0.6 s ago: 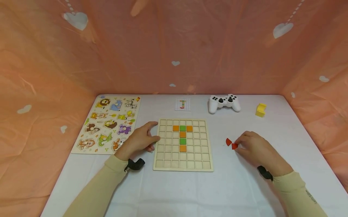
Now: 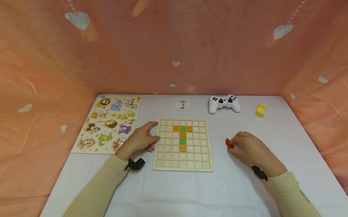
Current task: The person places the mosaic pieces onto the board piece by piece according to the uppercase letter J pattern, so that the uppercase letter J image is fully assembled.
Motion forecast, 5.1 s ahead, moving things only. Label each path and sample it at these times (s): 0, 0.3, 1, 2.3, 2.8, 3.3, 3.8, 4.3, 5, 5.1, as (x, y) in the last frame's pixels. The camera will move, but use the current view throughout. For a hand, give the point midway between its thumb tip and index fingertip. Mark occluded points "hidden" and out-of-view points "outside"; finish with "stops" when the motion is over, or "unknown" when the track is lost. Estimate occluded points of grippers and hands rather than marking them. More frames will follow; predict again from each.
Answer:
red quarter-circle mosaic piece: (231, 146) (209, 145) (183, 154) stops
red quarter-circle mosaic piece: (227, 142) (227, 142) (227, 142) (227, 142) (227, 142) (227, 142) (228, 141) (219, 138) (188, 140) (184, 142)
right hand: (227, 149) (206, 148) (181, 157) (181, 154) (192, 148) (225, 144) (228, 144) (219, 141) (188, 143) (183, 145)

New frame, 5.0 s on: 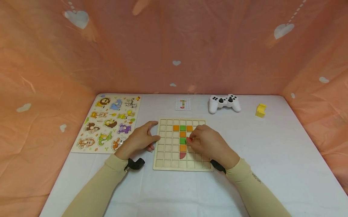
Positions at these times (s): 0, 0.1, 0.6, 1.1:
red quarter-circle mosaic piece: (188, 140) (184, 142) (178, 151) (176, 154)
right hand: (188, 143) (183, 145) (174, 155) (174, 156)

